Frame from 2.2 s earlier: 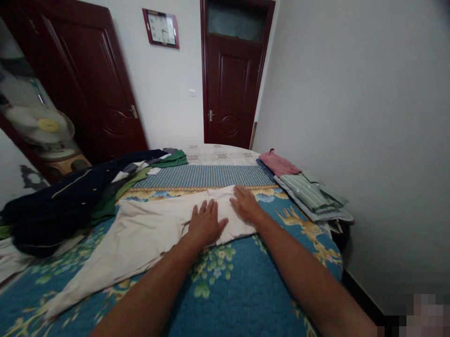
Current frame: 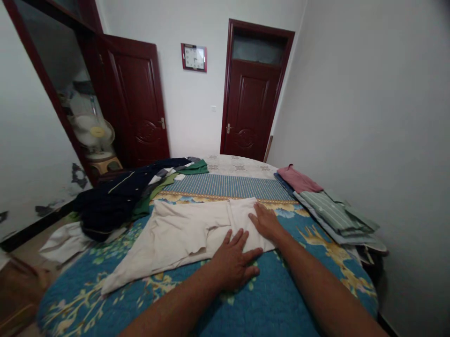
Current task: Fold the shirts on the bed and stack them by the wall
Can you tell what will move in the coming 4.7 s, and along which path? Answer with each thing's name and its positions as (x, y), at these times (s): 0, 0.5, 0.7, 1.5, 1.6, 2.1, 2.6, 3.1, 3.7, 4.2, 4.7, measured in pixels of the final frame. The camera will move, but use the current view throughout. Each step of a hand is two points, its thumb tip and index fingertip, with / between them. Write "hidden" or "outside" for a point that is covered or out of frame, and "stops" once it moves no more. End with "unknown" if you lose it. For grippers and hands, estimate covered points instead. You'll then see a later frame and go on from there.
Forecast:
cream T-shirt with red logo: (198, 229) (206, 232) (206, 233) (197, 231) (195, 233) (206, 232) (210, 229) (210, 229) (199, 231) (192, 233) (197, 232)
left hand: (261, 274)/(263, 249) (262, 284)/(260, 251) (261, 283)/(258, 250) (258, 281)/(251, 249) (254, 276)/(250, 251) (216, 219)/(215, 218) (177, 211)/(178, 212) (176, 210)/(177, 211) (178, 210)/(181, 213) (195, 219)/(195, 213) (197, 225)/(203, 215)
right hand: (251, 214)/(255, 204) (248, 204)/(254, 198) (252, 205)/(255, 198) (266, 229)/(270, 219) (267, 228)/(270, 220) (270, 221)/(273, 219) (265, 218)/(268, 222) (263, 217)/(262, 220) (233, 202)/(233, 199) (206, 219)/(202, 220) (223, 219)/(223, 206)

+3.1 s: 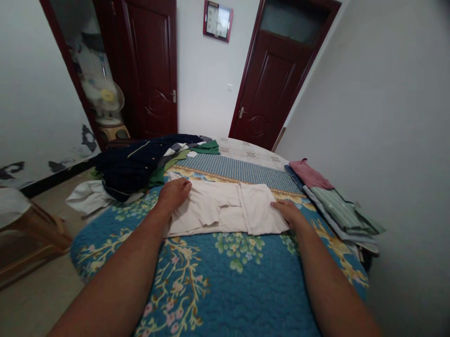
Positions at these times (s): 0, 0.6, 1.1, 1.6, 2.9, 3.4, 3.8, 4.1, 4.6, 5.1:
cream T-shirt with red logo: (218, 207) (210, 206) (203, 208) (207, 207) (208, 207) (218, 201) (231, 205) (228, 203) stops
left hand: (189, 184)/(190, 186) (192, 184)/(193, 188) (207, 195)/(206, 189) (208, 201)/(214, 193) (213, 213)/(222, 199) (224, 211)/(230, 201) (234, 213)/(238, 210) (246, 210)/(249, 199) (243, 224)/(246, 207) (244, 226)/(239, 206)
right hand: (272, 204)/(269, 206) (248, 185)/(246, 182) (219, 197)/(214, 197) (234, 200)/(234, 188) (235, 196)/(237, 198) (252, 194)/(251, 195) (271, 206)/(272, 202) (251, 209)/(252, 198) (250, 203)/(254, 195) (252, 187)/(257, 186)

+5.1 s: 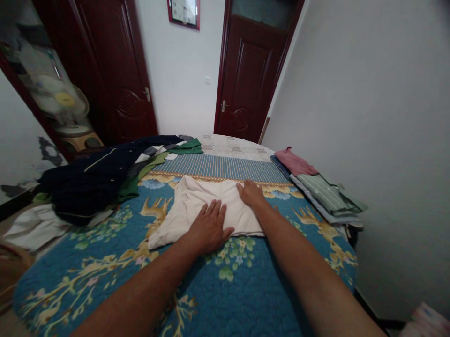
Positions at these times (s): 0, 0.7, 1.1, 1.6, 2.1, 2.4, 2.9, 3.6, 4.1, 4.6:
cream T-shirt with red logo: (212, 208) (213, 208) (211, 208) (211, 207) (211, 207) (211, 208) (213, 208) (214, 207) (215, 208) (233, 209)
left hand: (233, 229)/(226, 207) (232, 229)/(225, 207) (225, 223)/(223, 211) (244, 213)/(240, 198) (238, 228)/(232, 206) (239, 233)/(233, 210) (239, 238)/(231, 213) (230, 247)/(227, 224) (179, 193)/(181, 196) (179, 199)/(182, 203)
right hand: (238, 185)/(244, 183) (241, 205)/(246, 193) (242, 226)/(247, 207) (242, 226)/(247, 207) (245, 221)/(249, 206) (236, 206)/(240, 192) (241, 186)/(245, 182) (245, 220)/(252, 204) (255, 202)/(256, 206) (265, 201)/(265, 202)

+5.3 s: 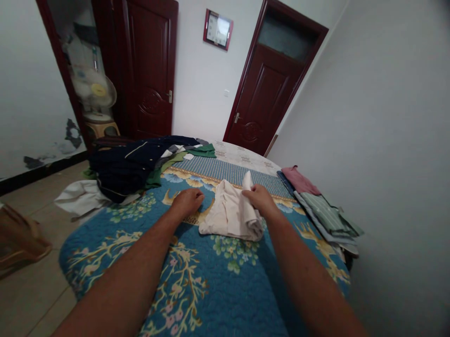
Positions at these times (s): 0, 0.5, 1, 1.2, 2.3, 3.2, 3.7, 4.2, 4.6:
left hand: (203, 196)/(203, 199) (220, 202)/(216, 203) unknown
right hand: (245, 193)/(247, 195) (239, 194)/(236, 197) (230, 215)/(235, 203) (230, 214)/(235, 202) (232, 212)/(235, 200) (230, 190)/(238, 185) (232, 213)/(239, 201) (232, 223)/(237, 207) (232, 223)/(237, 206)

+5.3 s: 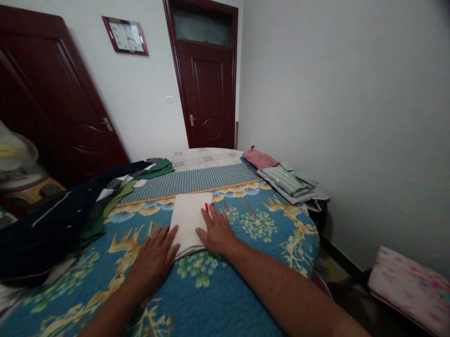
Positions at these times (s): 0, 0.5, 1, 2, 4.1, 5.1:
cream T-shirt with red logo: (191, 220) (188, 221) (171, 221) (184, 253) (242, 175) (286, 168)
left hand: (175, 245)/(177, 228) (205, 257)/(197, 225) (173, 220)/(178, 211) (156, 222)/(181, 222) (178, 227)/(180, 221) (179, 229)/(180, 222)
right hand: (198, 230)/(204, 209) (205, 220)/(204, 216) (208, 208)/(208, 201) (217, 212)/(212, 208) (254, 170)/(256, 159) (301, 169)/(305, 164)

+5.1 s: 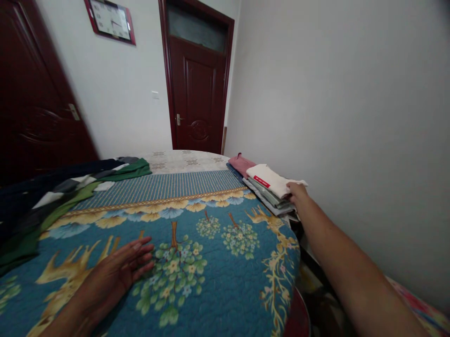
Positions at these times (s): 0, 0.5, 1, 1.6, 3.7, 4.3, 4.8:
cream T-shirt with red logo: (271, 180) (273, 184) (255, 182) (265, 192) stops
navy dotted shirt: (21, 204) (21, 204) (21, 204) (21, 204) (108, 276) (152, 242) (161, 239)
left hand: (145, 249)/(148, 239) (113, 245)/(113, 239) (24, 257)/outside (41, 251)/(20, 246) (202, 303)/(196, 314) unknown
right hand: (285, 181)/(289, 176) (262, 189)/(263, 182) (245, 192)/(246, 184) (184, 233)/(185, 225) (193, 211)/(178, 222) (221, 208)/(216, 200) (219, 203)/(216, 203)

